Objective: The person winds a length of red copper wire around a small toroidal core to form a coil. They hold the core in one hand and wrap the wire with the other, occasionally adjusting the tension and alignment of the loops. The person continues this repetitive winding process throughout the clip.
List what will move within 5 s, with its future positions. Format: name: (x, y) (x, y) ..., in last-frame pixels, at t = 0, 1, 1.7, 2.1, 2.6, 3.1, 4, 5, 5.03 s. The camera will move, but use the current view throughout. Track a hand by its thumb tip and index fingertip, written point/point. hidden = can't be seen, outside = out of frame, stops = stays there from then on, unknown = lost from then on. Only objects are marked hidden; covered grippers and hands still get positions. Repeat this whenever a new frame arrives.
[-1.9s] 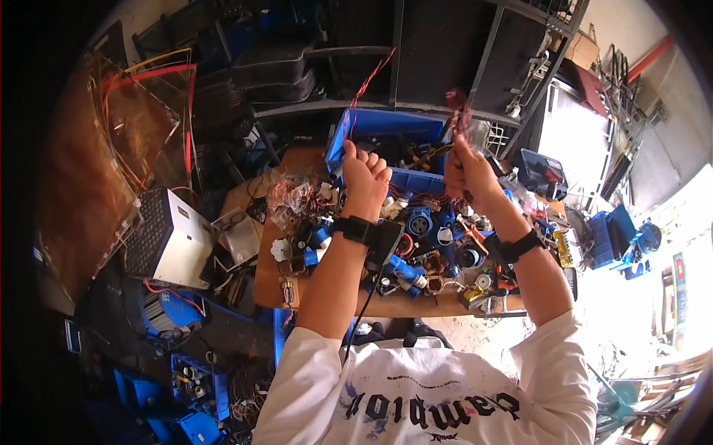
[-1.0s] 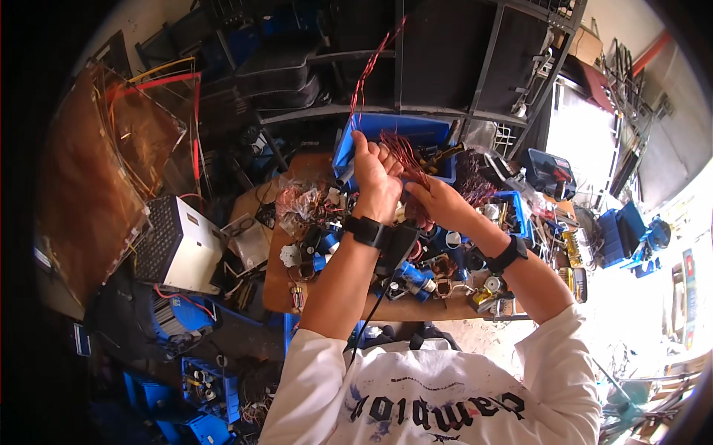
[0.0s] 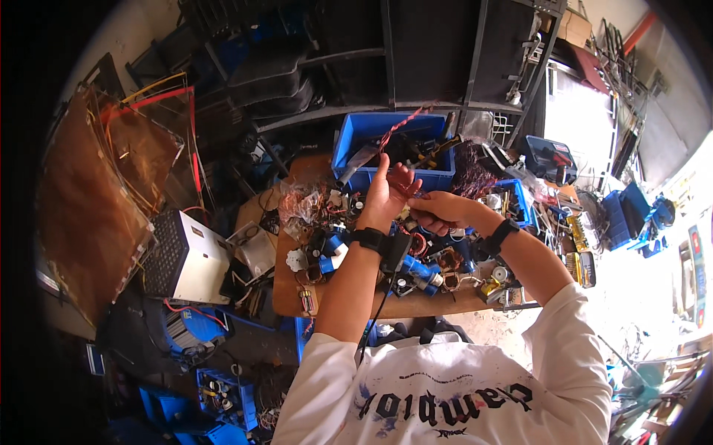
bundle of red copper wire: (414, 202) (413, 200) (416, 191) (440, 188) (454, 182) (447, 146) (417, 150) (406, 160) (407, 159)
left hand: (380, 153)/(396, 168) (373, 154)/(391, 168) (385, 152)/(405, 171) (402, 174)/(406, 136) (412, 166)/(405, 161) (403, 117)/(400, 140) (418, 131)/(416, 136) (403, 133)/(397, 137) (404, 133)/(399, 137)
right hand: (409, 202)/(428, 219) (407, 208)/(417, 219) (413, 207)/(427, 209) (446, 202)/(464, 220) (456, 196)/(459, 204) (442, 160)/(444, 181) (416, 164)/(418, 166) (404, 180)/(413, 179) (404, 180)/(413, 181)

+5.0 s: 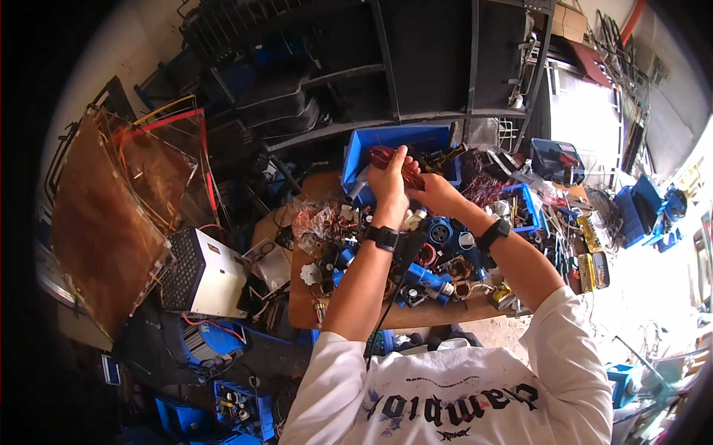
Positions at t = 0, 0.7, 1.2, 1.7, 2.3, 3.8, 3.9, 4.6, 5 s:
bundle of red copper wire: (408, 174) (419, 198) (428, 200) (429, 197) (434, 202) (416, 177) (416, 176) (406, 178) (418, 183)
left hand: (403, 149)/(399, 153) (393, 135)/(394, 160) (411, 143)/(406, 166) (420, 144)/(415, 164) (417, 144)/(409, 164) (369, 123)/(382, 149) (366, 124)/(380, 149) (356, 134)/(373, 161) (369, 132)/(380, 163)
right hand: (406, 194)/(416, 194) (414, 218)/(421, 218) (422, 211)/(434, 218) (423, 211)/(441, 227) (418, 218)/(433, 221) (420, 194)/(434, 183) (421, 191)/(433, 182) (415, 190)/(424, 182) (415, 195)/(431, 188)

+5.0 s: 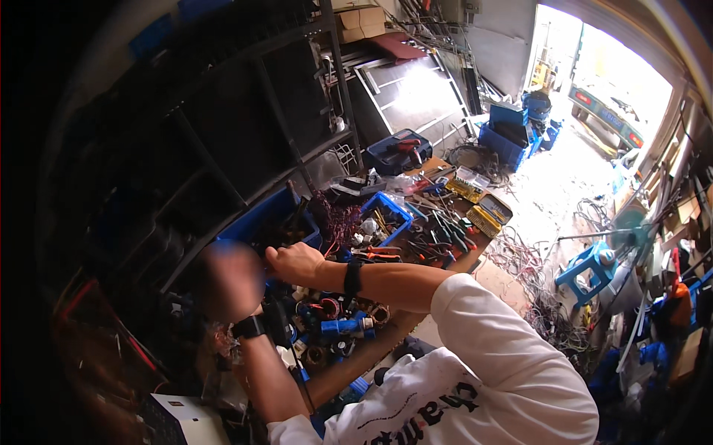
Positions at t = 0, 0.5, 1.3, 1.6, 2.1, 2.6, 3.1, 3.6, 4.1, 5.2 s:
bundle of red copper wire: (264, 263) (266, 215) (291, 202) (277, 210) (247, 220) (233, 243) (242, 237) (257, 210) (261, 200) (263, 225)
left hand: (204, 245)/(225, 266) (220, 229)/(232, 224) (216, 259)/(234, 272) (212, 256)/(233, 275) (194, 281)/(227, 263) (211, 266)/(235, 244) (217, 260)/(221, 269) (235, 241)/(246, 242) (236, 249)/(243, 241) (244, 252)/(222, 240)
right hand: (269, 273)/(279, 259) (268, 232)/(280, 227) (279, 209)/(284, 236) (266, 218)/(278, 247) (243, 244)/(255, 258) (236, 270)/(235, 259) (238, 269)/(235, 264) (256, 244)/(254, 243) (256, 240)/(259, 236) (283, 221)/(281, 212)

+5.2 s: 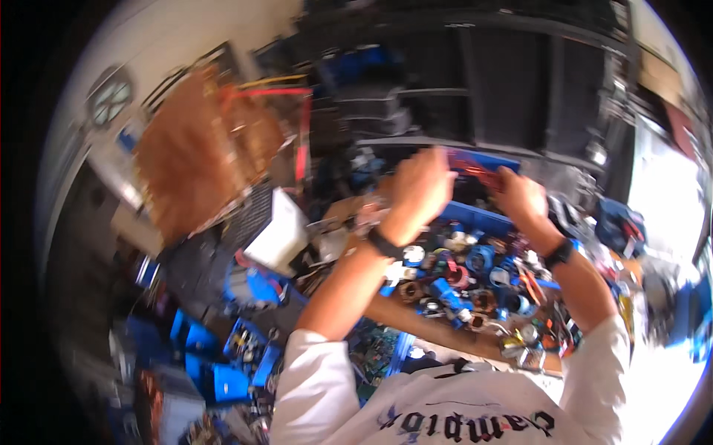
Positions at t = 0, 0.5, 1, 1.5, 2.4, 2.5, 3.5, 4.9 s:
bundle of red copper wire: (481, 175) (492, 171) (490, 161) (458, 176) (461, 182) (462, 183) (491, 190) (499, 175)
left hand: (448, 178)/(441, 155) (460, 176)/(445, 177) (451, 158)/(456, 177) (461, 165)/(469, 168) (459, 174)/(468, 175) (460, 177)/(466, 180) (493, 200)/(479, 193) (492, 175)/(489, 173)
right hand: (498, 187)/(503, 179) (499, 181)/(509, 180) (488, 176)/(499, 180) (467, 196)/(476, 185) (464, 204)/(470, 183) (466, 204)/(472, 184) (500, 190)/(499, 183) (502, 177)/(505, 165)

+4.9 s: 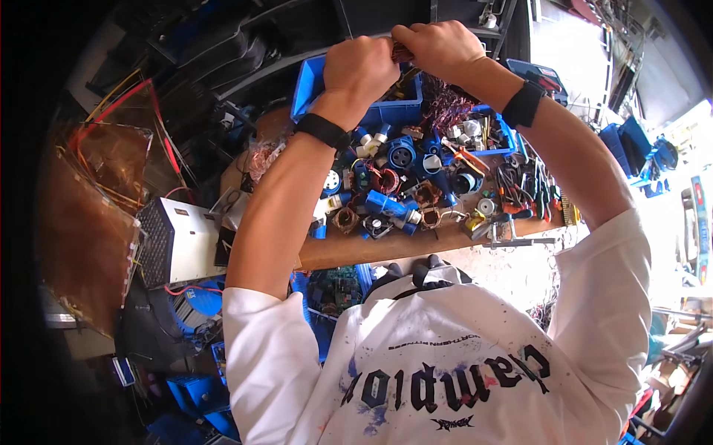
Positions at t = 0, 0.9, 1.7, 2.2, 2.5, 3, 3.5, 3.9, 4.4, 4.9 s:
bundle of red copper wire: (400, 52) (407, 53) (392, 64) (395, 67) (389, 60) (382, 66) (386, 46) (351, 89) (406, 123) (420, 96)
left hand: (391, 55)/(385, 55) (401, 62)/(389, 54) (389, 89)/(373, 81) (393, 90)/(376, 81) (327, 41)/(365, 58) (331, 81)/(356, 103) (298, 72)/(340, 75) (325, 52)/(340, 57) (385, 86)/(394, 99) (386, 50)/(401, 73)
right hand: (405, 53)/(404, 39) (422, 55)/(433, 41) (404, 66)/(425, 47) (409, 66)/(432, 57) (413, 68)/(436, 60) (412, 71)/(427, 61) (399, 75)/(426, 77) (390, 67)/(392, 83) (411, 143)/(420, 137) (413, 109)/(424, 110)

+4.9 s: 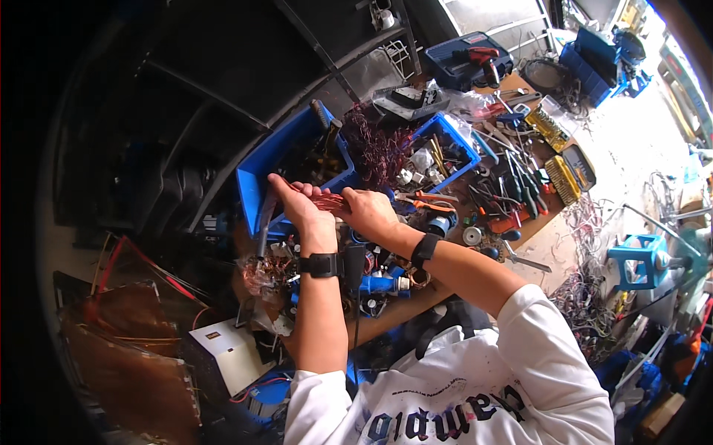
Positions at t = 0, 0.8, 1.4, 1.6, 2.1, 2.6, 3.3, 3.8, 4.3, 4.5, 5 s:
bundle of red copper wire: (330, 202) (323, 180) (329, 181) (329, 182) (380, 123) (378, 120) (374, 133) stops
toroidal copper coil with red leads: (362, 260) (362, 260) (362, 260) (362, 260) (362, 260) (362, 260) (362, 260) (366, 259) (346, 261) (330, 268) (308, 309)
left hand: (269, 174)/(298, 188) (263, 158)/(291, 167) (266, 154)/(299, 166) (267, 152)/(299, 166) (299, 187)/(310, 185) (300, 321)/(304, 319) (327, 308)/(326, 306) (355, 249)/(359, 254) (331, 257)/(338, 256) (306, 268)/(312, 263) (235, 329)/(217, 310)
right hand: (335, 212)/(348, 202) (336, 184)/(339, 179) (336, 190)/(343, 187) (335, 191)/(342, 189) (387, 145)/(395, 139) (390, 136)/(396, 123) (406, 141)/(401, 131) (422, 256)/(422, 251) (396, 266)/(399, 261) (359, 252)/(347, 256) (318, 261)/(298, 278)

